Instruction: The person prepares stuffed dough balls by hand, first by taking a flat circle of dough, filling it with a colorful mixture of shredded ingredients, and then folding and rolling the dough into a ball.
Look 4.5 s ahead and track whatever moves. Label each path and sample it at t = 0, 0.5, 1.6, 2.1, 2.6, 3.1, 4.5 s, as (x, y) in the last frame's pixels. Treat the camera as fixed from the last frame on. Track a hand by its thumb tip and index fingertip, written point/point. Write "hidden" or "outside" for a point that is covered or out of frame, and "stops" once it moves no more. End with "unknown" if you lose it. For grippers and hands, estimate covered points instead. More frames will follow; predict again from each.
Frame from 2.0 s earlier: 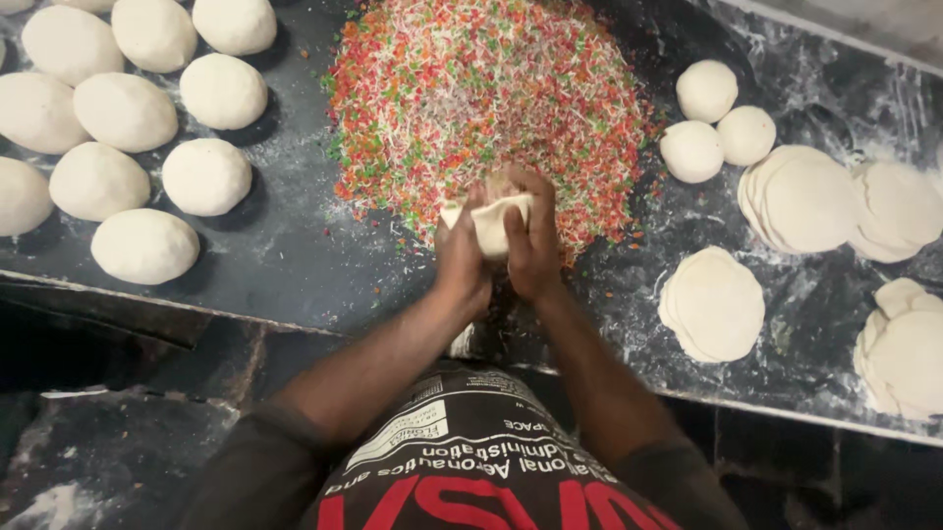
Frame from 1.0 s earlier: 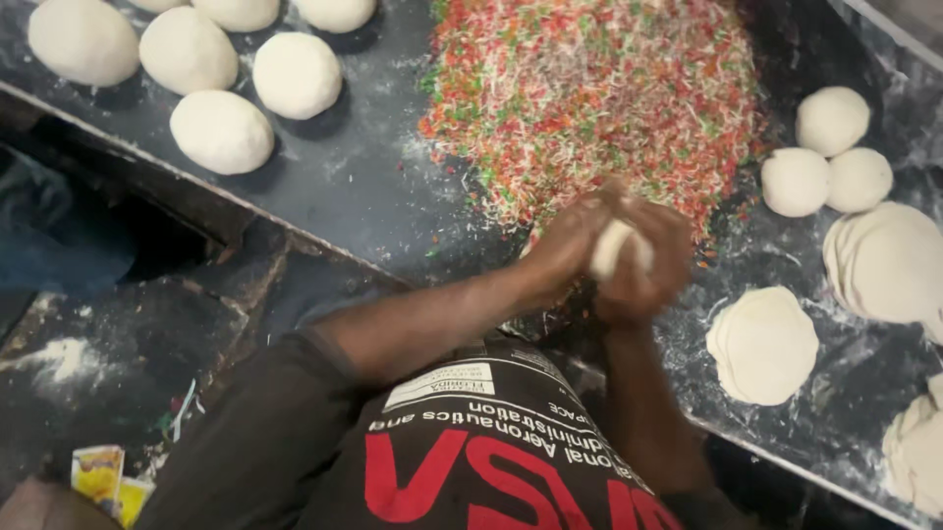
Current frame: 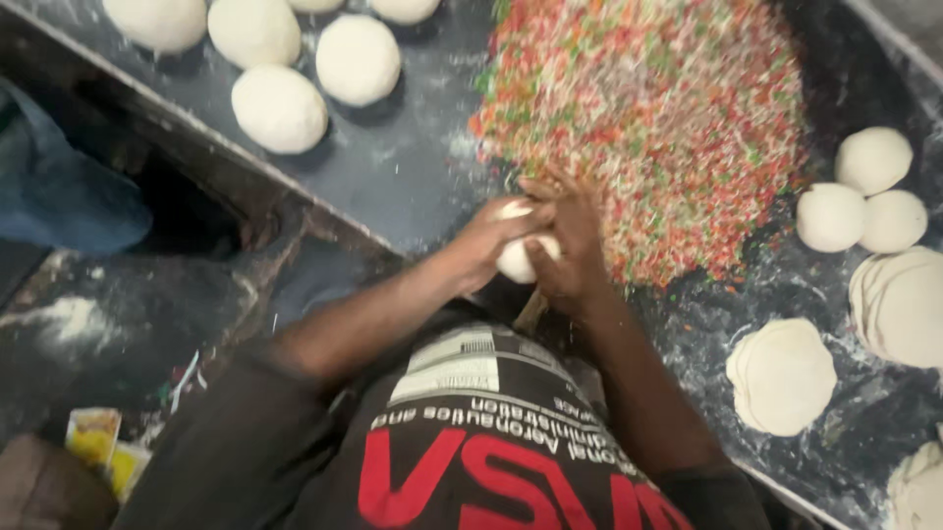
stuffed dough ball: (525, 244) (443, 180) (493, 117) (351, 126) stops
dough round for stuffing: (784, 377) (784, 377) (784, 377) (784, 377) (742, 360) (788, 361) (546, 230)
left hand: (553, 207)/(563, 206) (449, 178)/(446, 160) (353, 189)/(337, 156) (328, 173)/(316, 142) unknown
right hand: (539, 228)/(528, 190) (445, 178)/(455, 166) (468, 161)/(539, 55) (534, 234)/(538, 219) (766, 368)/(786, 374) (786, 361)/(801, 363) (604, 216)/(612, 184)

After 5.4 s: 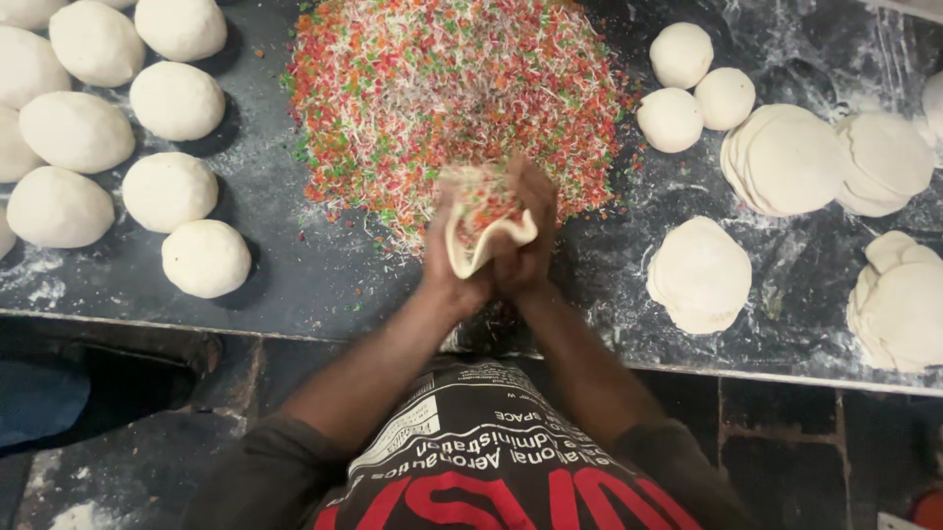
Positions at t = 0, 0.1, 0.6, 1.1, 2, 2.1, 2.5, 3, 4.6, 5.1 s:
dough round for stuffing: (488, 224) (487, 228) (477, 214) (500, 245) (504, 254) (474, 255) (405, 277) (289, 282) hidden hidden
dough round for stuffing: (700, 274) (700, 274) (700, 274) (700, 274) (700, 274) (700, 274) (700, 274) (700, 274) (700, 274) (720, 284)
left hand: (430, 182)/(477, 171) (459, 187)/(486, 183) (464, 192)/(468, 189) (487, 206)/(502, 201) (524, 216)/(536, 194) (498, 208)/(522, 204) (437, 221)/(458, 212) (324, 247)/(313, 242) (266, 235)/(248, 237) (367, 283)/(366, 272)
right hand: (494, 234)/(517, 195) (490, 209)/(499, 193) (490, 224)/(498, 192) (501, 227)/(503, 205) (519, 235)/(512, 203) (486, 251)/(489, 219) (441, 239)/(425, 222) (340, 271)/(319, 257) (769, 250)/(763, 250) (744, 283)/(773, 285)

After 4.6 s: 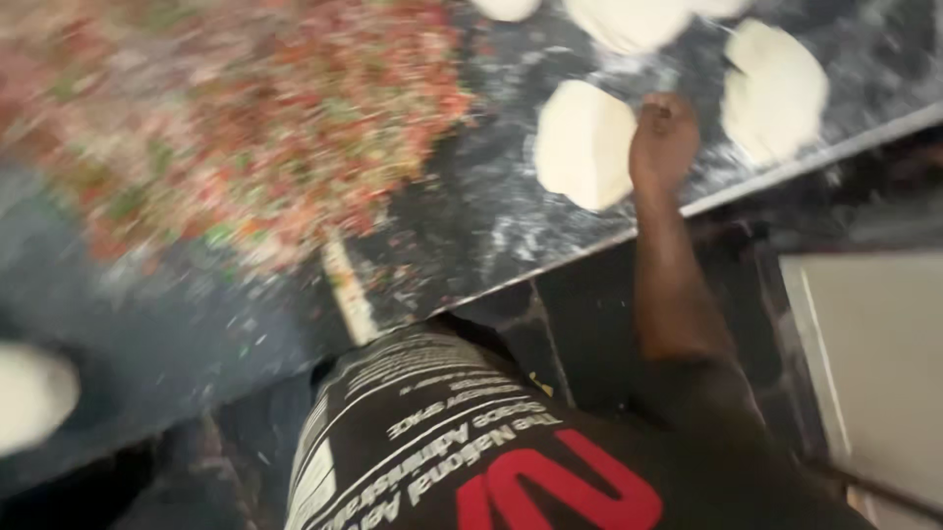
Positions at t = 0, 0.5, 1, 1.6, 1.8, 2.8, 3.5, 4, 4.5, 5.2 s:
dough round for stuffing: (586, 143) (603, 163) (220, 233) (122, 408) (104, 428) (288, 215) (316, 208) (307, 194) (335, 216) (330, 242)
left hand: (69, 289)/(46, 298) (182, 328)/(177, 314) (85, 273)/(189, 178) outside/(13, 369) outside/(14, 365) (164, 198)/(270, 141) (242, 152)/(302, 123) (272, 152)/(306, 140) (292, 162)/(352, 155) (358, 155)/(392, 150)
right hand: (645, 106)/(640, 107) (633, 146)/(660, 139) (351, 208)/(349, 192) (273, 134)/(222, 68) (330, 89)/(307, 31) (305, 117)/(296, 43) (333, 153)/(332, 130) (328, 180)/(319, 137) (334, 188)/(331, 150) (345, 224)/(312, 175)

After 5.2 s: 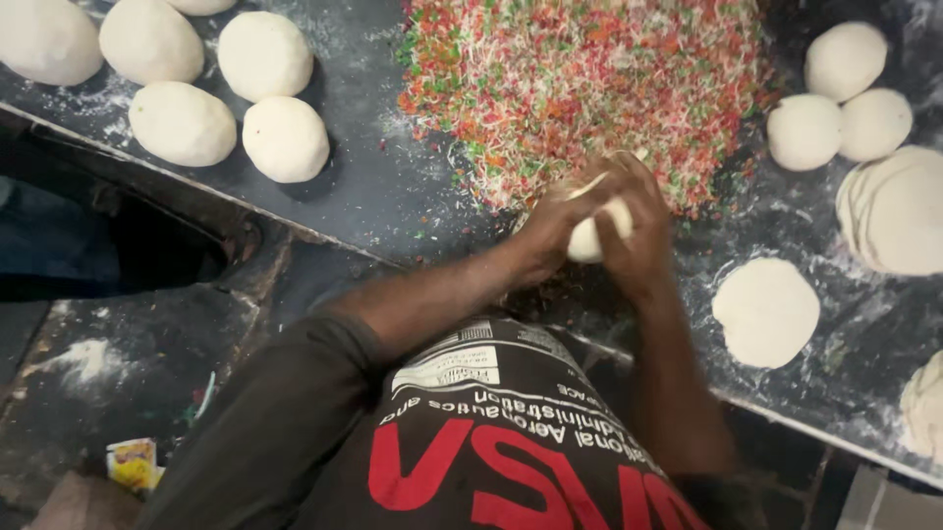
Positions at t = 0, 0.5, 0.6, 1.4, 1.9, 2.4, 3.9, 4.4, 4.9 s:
dough round for stuffing: (598, 221) (568, 235) (590, 218) (408, 161) (432, 169) outside hidden outside outside
dough round for stuffing: (766, 312) (766, 312) (766, 312) (766, 312) (766, 312) (766, 312) (774, 306) (450, 180) (495, 194)
left hand: (616, 180)/(627, 194) (575, 169)/(592, 189) (567, 169)/(577, 178) (419, 152)/(408, 140) (358, 127)/(404, 114) (425, 217)/(390, 172) (628, 260)/(635, 234) (384, 155)/(449, 129) (429, 157)/(493, 144)
right hand: (592, 218)/(597, 171) (555, 222)/(572, 186) (601, 210)/(595, 175) (424, 184)/(406, 162) (471, 169)/(448, 146) outside (795, 295)/(810, 304) (608, 237)/(689, 187) (583, 190)/(595, 133)

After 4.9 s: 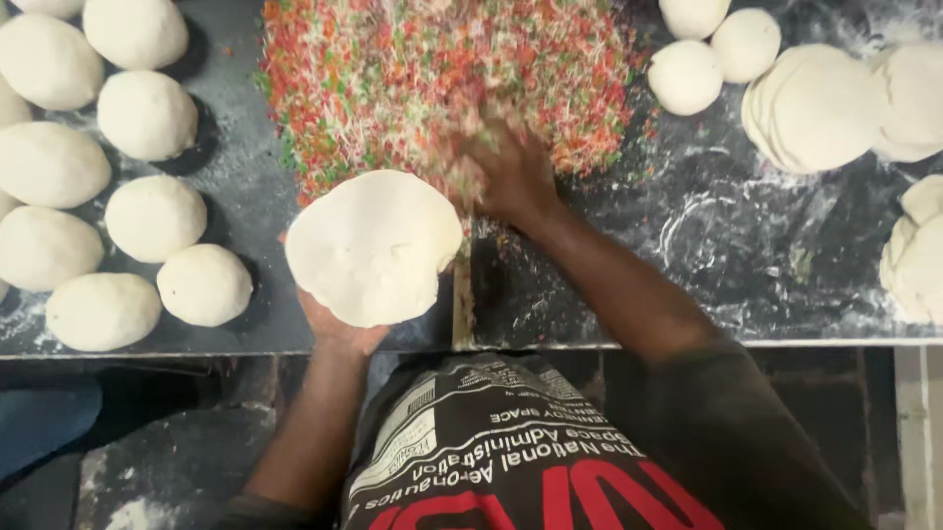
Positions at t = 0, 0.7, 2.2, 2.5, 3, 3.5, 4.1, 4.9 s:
dough round for stuffing: (373, 247) (434, 171) (496, 232) (526, 211) (490, 241) (401, 299) (339, 252) (352, 228)
left hand: (292, 242)/(358, 200) (363, 151)/(435, 122) (488, 188)/(509, 177) (508, 175)/(529, 169) (499, 192)/(517, 187) (391, 252)/(402, 241) (363, 220)/(352, 222) (378, 216)/(364, 204)
right hand: (483, 194)/(466, 141) (513, 171)/(506, 126) (497, 199)/(478, 184) (529, 185)/(511, 161) (500, 234)/(486, 190) (403, 273)/(382, 253) (399, 180)/(377, 161) (412, 228)/(372, 230)

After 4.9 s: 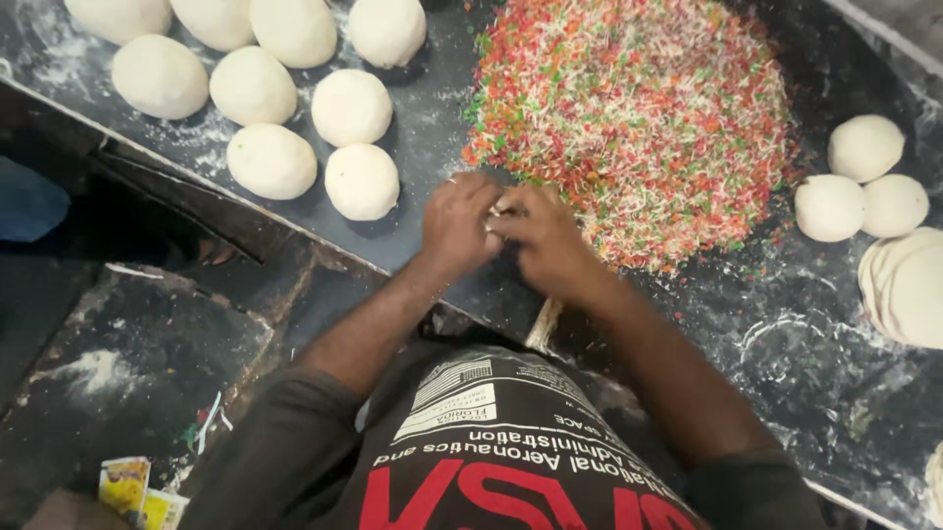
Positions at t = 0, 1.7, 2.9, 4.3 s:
stack of flat dough circles: (905, 287) (905, 287) (857, 326) (788, 378)
dough round for stuffing: hidden hidden (839, 322) (483, 254)
left hand: (503, 216)/(499, 200) (306, 82)/(267, 62) (419, 224)/(414, 222) (409, 206)/(503, 192)
right hand: (527, 241)/(497, 225) (571, 269)/(572, 254) (857, 291)/(871, 291) (590, 294)/(666, 247)

